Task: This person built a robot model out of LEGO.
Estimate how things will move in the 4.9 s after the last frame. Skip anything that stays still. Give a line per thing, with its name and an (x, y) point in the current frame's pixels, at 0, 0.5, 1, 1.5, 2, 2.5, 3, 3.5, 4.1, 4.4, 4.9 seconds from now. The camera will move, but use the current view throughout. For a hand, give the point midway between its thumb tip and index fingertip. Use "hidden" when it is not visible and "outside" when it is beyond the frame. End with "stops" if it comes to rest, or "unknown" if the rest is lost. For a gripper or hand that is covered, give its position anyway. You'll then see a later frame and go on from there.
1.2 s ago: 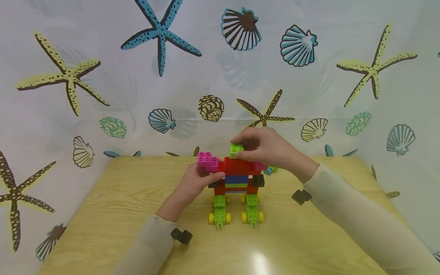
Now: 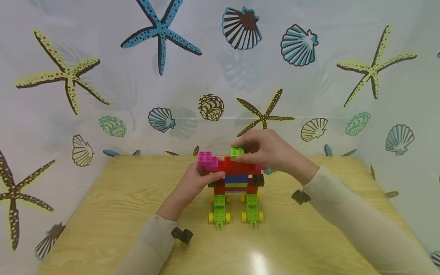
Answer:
small lime green square brick: (236, 154) (236, 152) (219, 149) (214, 148) (214, 148) (215, 148) (215, 148) (224, 150) (244, 152) (252, 153) (253, 156)
lime green wheeled base with blue wheels: (269, 171) (269, 171) (269, 171) (269, 171) (265, 162) (265, 163) (268, 157) (275, 147) hidden hidden hidden
multicolored LEGO robot model: (236, 183) (236, 182) (221, 179) (217, 178) (216, 178) (217, 177) (217, 178) (225, 180) (243, 182) (250, 182) (251, 183)
left hand: (212, 162) (212, 162) (199, 160) (193, 158) (194, 159) (194, 158) (194, 159) (202, 161) (219, 162) (226, 161) (218, 142)
right hand: (222, 152) (228, 147) (256, 147) (255, 157) (254, 162) (254, 163) (256, 159) (260, 150) (262, 135) (255, 141) (252, 144)

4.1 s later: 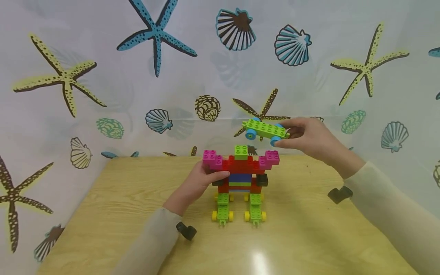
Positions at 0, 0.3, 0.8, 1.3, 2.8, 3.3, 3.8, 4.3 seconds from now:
lime green wheeled base with blue wheels: (265, 130) (259, 137) (256, 143) (258, 144) (253, 145) (252, 146) (253, 139) (254, 127)
multicolored LEGO robot model: (240, 182) (247, 181) (247, 182) (247, 182) (247, 182) (247, 181) (248, 174) (248, 161)
left hand: (216, 162) (223, 161) (215, 142) (224, 143) (215, 151) (212, 159) (214, 152) (217, 142)
right hand: (258, 135) (250, 140) (248, 144) (247, 146) (252, 148) (255, 161) (254, 153) (253, 142)

